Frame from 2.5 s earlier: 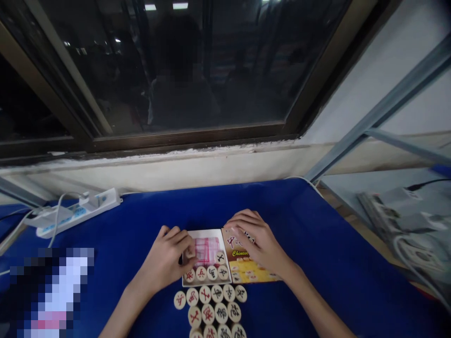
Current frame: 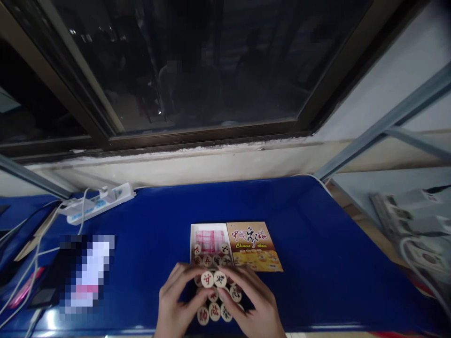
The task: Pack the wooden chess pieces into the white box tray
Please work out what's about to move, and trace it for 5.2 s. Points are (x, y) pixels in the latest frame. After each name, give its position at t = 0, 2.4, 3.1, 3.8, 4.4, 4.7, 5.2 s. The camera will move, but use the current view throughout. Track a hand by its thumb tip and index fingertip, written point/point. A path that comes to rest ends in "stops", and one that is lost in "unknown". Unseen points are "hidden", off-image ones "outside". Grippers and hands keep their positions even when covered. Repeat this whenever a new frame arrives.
wooden chess piece with red character: (207, 279) (205, 249) stops
wooden chess piece with black character: (220, 279) (215, 248) stops
wooden chess piece with red character: (203, 315) hidden (208, 255) (208, 255) (196, 238) stops
wooden chess piece with black character: hidden hidden (219, 254) (220, 256) (223, 242) (223, 237) hidden

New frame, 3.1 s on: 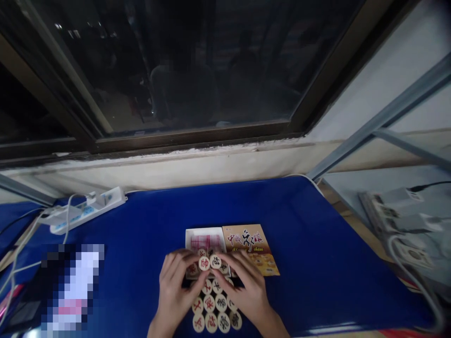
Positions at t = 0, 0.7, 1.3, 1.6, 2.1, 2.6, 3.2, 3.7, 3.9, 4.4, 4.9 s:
wooden chess piece with red character: (204, 263) (204, 263) (191, 245) (190, 244) (190, 246) stops
wooden chess piece with black character: (216, 262) (216, 264) (219, 248) (220, 243) hidden hidden (219, 246) stops
wooden chess piece with red character: (199, 323) (199, 323) (199, 323) (199, 323) (199, 323) (199, 323) (199, 323) (195, 330) (194, 328) (201, 273) (208, 265)
wooden chess piece with black character: (236, 320) (236, 320) (236, 320) (236, 320) (236, 320) (236, 320) (236, 320) (238, 325) (239, 325) (223, 274) (219, 264)
left hand: (203, 269)/(201, 262) (203, 270)/(202, 262) (191, 251)/(189, 243) (190, 249)/(191, 239) (185, 251)/(191, 242) (186, 252)/(191, 239) (180, 323)/(187, 314) (186, 335)/(193, 323) (183, 334)/(190, 321) (196, 283)/(199, 273) (204, 272)/(205, 262)
right hand: (220, 266)/(217, 256) (221, 269)/(214, 256) (223, 255)/(218, 244) (222, 248)/(217, 239) (225, 254)/(213, 243) (224, 256)/(212, 242) (250, 323)/(242, 323) (245, 328)/(239, 323) (246, 328)/(241, 319) (231, 282)/(222, 271) (224, 270)/(215, 255)

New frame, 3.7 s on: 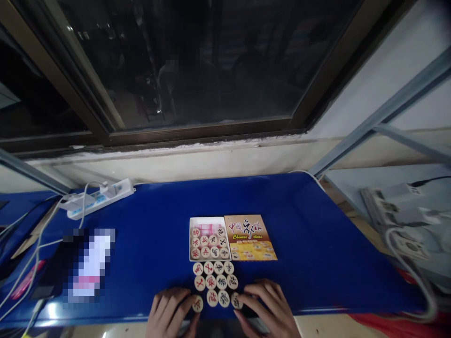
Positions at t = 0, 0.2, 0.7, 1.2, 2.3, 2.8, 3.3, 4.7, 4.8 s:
wooden chess piece with red character: (197, 303) (196, 302) (204, 253) (210, 247) (205, 232) stops
wooden chess piece with black character: (237, 300) (237, 301) (224, 254) (220, 246) (212, 231) stops
wooden chess piece with red character: (199, 283) (199, 283) (199, 283) (199, 283) (199, 283) (199, 283) (199, 283) (206, 248) (206, 247)
wooden chess piece with black character: (233, 282) (233, 282) (233, 282) (233, 282) (233, 282) (233, 282) (231, 281) (216, 246) (216, 245)
left hand: (189, 307)/(196, 297) (186, 306)/(193, 296) (199, 261)/(202, 252) (206, 252)/(208, 243) (196, 232)/(203, 226) (186, 237)/(193, 231) (190, 293)/(197, 282) (204, 256)/(204, 257) (203, 256)/(204, 258)
right hand: (243, 303)/(238, 298) (244, 303)/(240, 294) (231, 261)/(223, 250) (225, 252)/(217, 237) (219, 232)/(207, 225) (232, 239)/(220, 228) (238, 290)/(230, 282) (222, 254)/(219, 252) (223, 253)/(219, 251)

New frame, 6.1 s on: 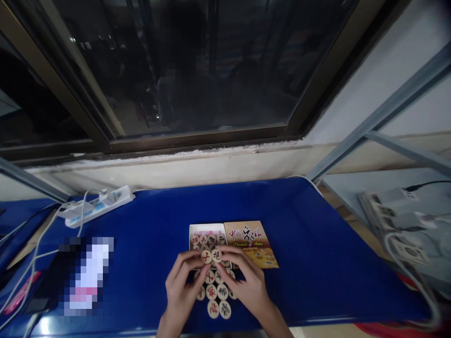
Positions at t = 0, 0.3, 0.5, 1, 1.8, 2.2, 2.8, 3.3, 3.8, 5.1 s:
wooden chess piece with red character: (206, 256) (205, 255) (201, 247) (195, 233) stops
wooden chess piece with black character: (216, 255) (216, 255) (219, 247) (217, 232) (219, 229) stops
wooden chess piece with red character: (213, 309) (213, 309) (213, 309) (213, 309) (213, 309) (213, 309) (213, 309) (213, 309) (213, 309) (207, 268)
wooden chess piece with black character: (225, 310) (225, 310) (225, 310) (225, 310) (225, 310) (225, 310) (225, 310) (225, 310) (225, 310) (218, 266)
left hand: (204, 266)/(205, 266) (205, 265)/(204, 261) (198, 253)/(198, 248) (194, 234)/(196, 235) (190, 234)/(195, 224) (191, 233)/(196, 224) (191, 235)/(194, 225) (181, 248)/(184, 240) (190, 306)/(195, 295) (205, 276)/(206, 266)
right hand: (222, 263)/(219, 261) (222, 263)/(217, 260) (224, 253)/(221, 249) (218, 233)/(218, 237) (222, 231)/(217, 234) (220, 232)/(216, 234) (240, 251)/(235, 234) (244, 261)/(238, 249) (243, 302)/(234, 295) (225, 271)/(218, 262)

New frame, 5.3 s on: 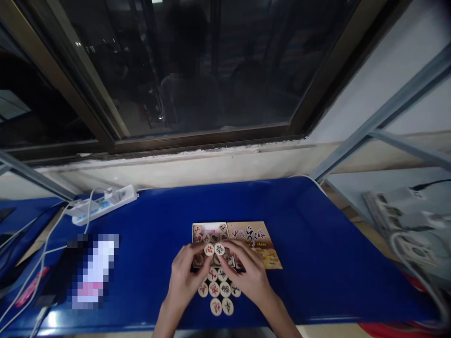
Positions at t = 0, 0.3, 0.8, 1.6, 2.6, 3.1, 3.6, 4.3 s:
wooden chess piece with red character: (209, 249) (209, 251) (206, 232) stops
wooden chess piece with black character: (220, 249) (220, 251) (216, 233) stops
left hand: (208, 259)/(208, 250) (208, 258)/(208, 250) (204, 238)/(206, 232) (204, 232)/(205, 227) (199, 228)/(203, 228) (196, 227)/(199, 227) (192, 226)/(196, 225) (192, 228)/(195, 227)
right hand: (225, 256)/(220, 245) (225, 257)/(219, 245) (219, 238)/(215, 229) (217, 231)/(213, 227) (242, 229)/(238, 224) (268, 241)/(264, 232) (273, 241)/(268, 235) (276, 241)/(273, 235)

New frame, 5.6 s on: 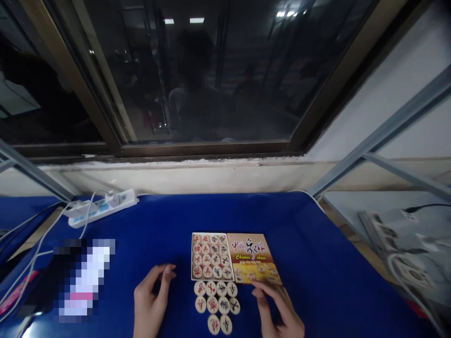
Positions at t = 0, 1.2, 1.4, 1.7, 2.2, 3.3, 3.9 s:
wooden chess piece with red character: (201, 304) (201, 304) (201, 304) (201, 304) (201, 304) (193, 290) (202, 270)
wooden chess piece with black character: (235, 305) (235, 305) (235, 305) (235, 305) (235, 305) (240, 295) (229, 272)
left hand: (170, 270)/(174, 271) (169, 271)/(172, 272) (169, 270)/(172, 272) (169, 270)/(172, 272) (180, 298)/(183, 293) (191, 297)/(191, 286) (200, 277)/(200, 268)
right hand: (259, 293)/(254, 286) (255, 301)/(248, 290) (252, 300)/(245, 290) (251, 301)/(244, 291) (249, 311)/(242, 303) (244, 301)/(241, 290) (234, 280)/(230, 268)

